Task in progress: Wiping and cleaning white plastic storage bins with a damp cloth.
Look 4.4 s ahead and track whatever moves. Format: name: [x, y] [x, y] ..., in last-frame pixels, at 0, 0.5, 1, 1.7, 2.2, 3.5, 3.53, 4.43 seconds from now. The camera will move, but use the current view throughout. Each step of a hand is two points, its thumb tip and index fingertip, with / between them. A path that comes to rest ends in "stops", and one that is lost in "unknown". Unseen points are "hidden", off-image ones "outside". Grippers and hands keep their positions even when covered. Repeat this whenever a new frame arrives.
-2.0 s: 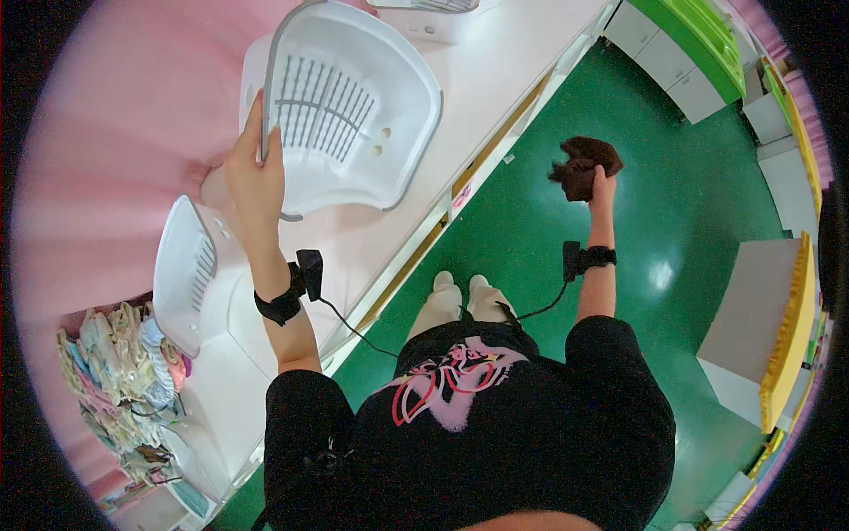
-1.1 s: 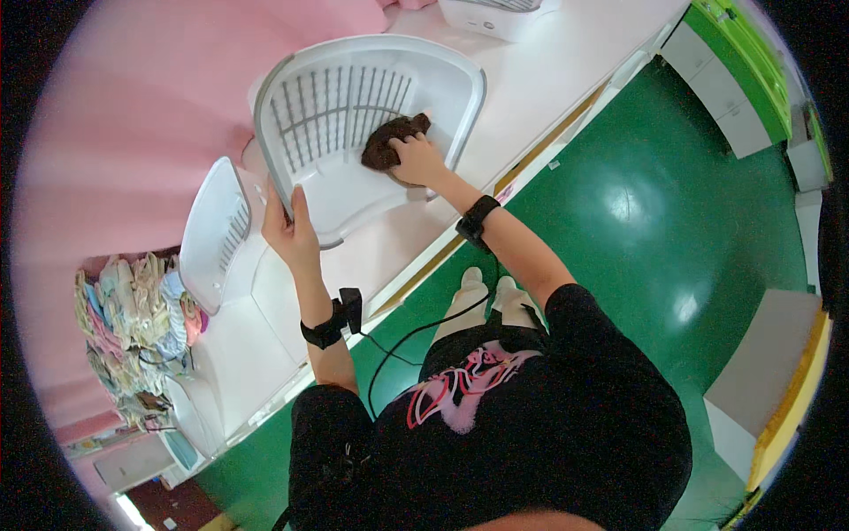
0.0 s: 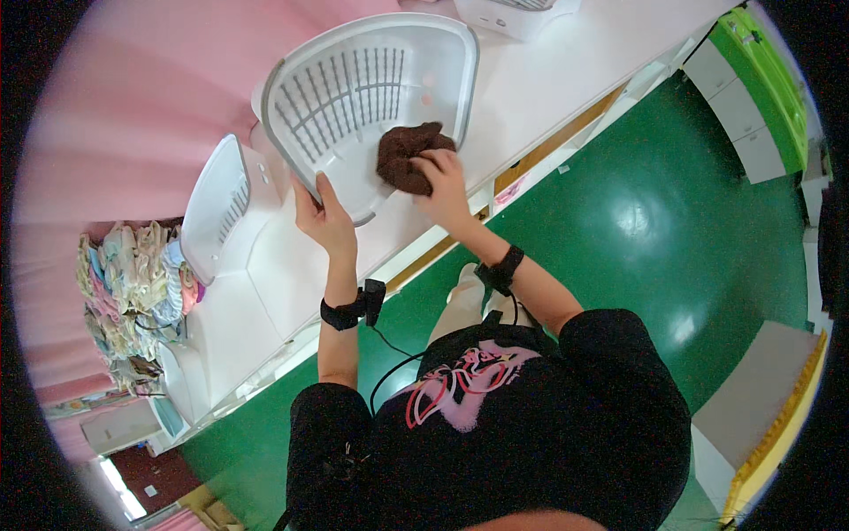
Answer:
white plastic bin with gray rim: [363, 109] [366, 111] [347, 114] [366, 135] [366, 133] [342, 135] [343, 134] [356, 142]
dark brown cloth: [411, 157] [438, 147] [372, 191] [392, 207] [395, 203] [362, 213] [363, 214] [420, 60]
left hand: [320, 176]/[296, 161] [316, 176]/[295, 161] [317, 190]/[296, 179] [362, 221]/[367, 210] [305, 207]/[259, 170] [326, 180]/[322, 141] [325, 180]/[322, 141] [320, 190]/[321, 143]
right hand: [418, 189]/[415, 162] [437, 171]/[441, 147] [390, 220]/[381, 192] [406, 234]/[393, 211] [404, 210]/[400, 186] [358, 244]/[358, 212] [358, 248]/[354, 216] [394, 68]/[412, 51]

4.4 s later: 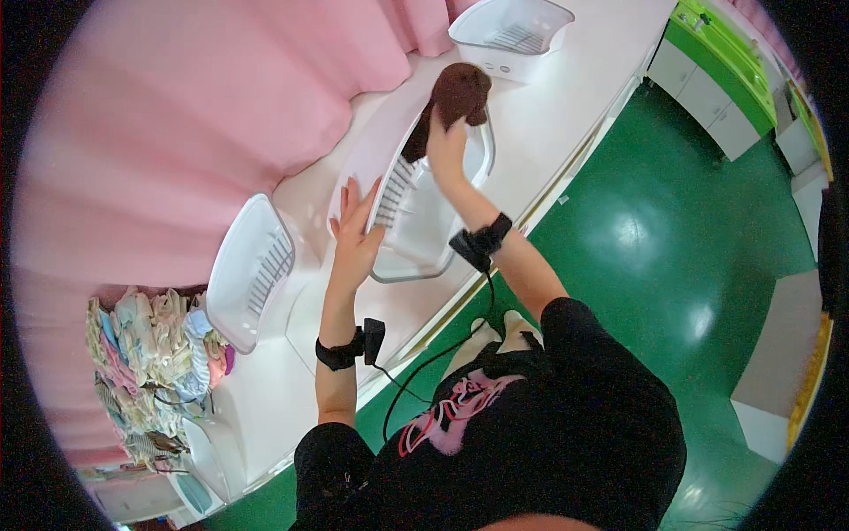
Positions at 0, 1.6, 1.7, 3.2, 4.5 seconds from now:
white plastic bin with gray rim: [411, 179] [379, 186] [380, 184] [393, 181] [403, 182]
dark brown cloth: [452, 104] [567, 117] [560, 117] [529, 174] [663, 256]
left hand: [380, 229]/[376, 184] [322, 244]/[322, 232] [320, 243]/[320, 231] [346, 223]/[335, 182] [547, 220]/[541, 200]
right hand: [432, 112]/[443, 97] [597, 114]/[596, 103] [586, 111]/[587, 99] [540, 169]/[539, 157] [669, 252]/[677, 247]

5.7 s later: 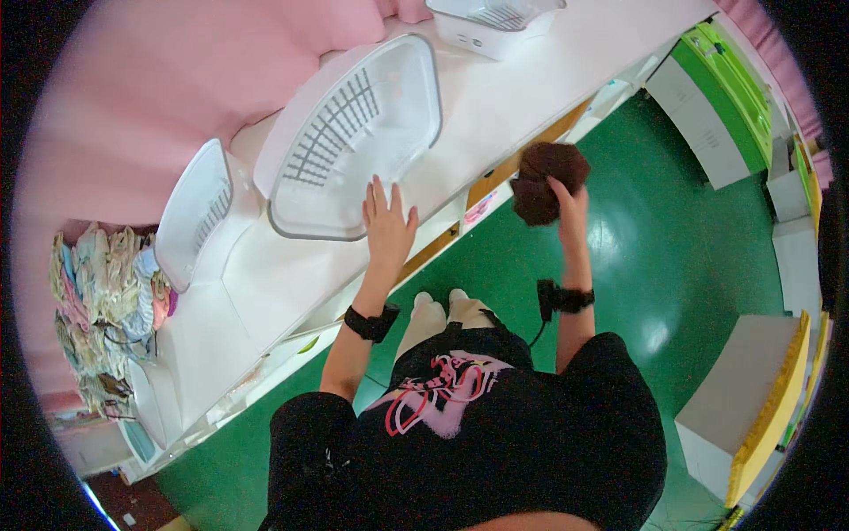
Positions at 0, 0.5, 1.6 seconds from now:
dark brown cloth: [548, 182] [399, 141] [439, 144]
left hand: [415, 211]/[399, 187] [387, 210]/[372, 186] [389, 207]/[374, 182]
right hand: [550, 180]/[556, 163] [394, 165]/[390, 139] [432, 155]/[431, 138]

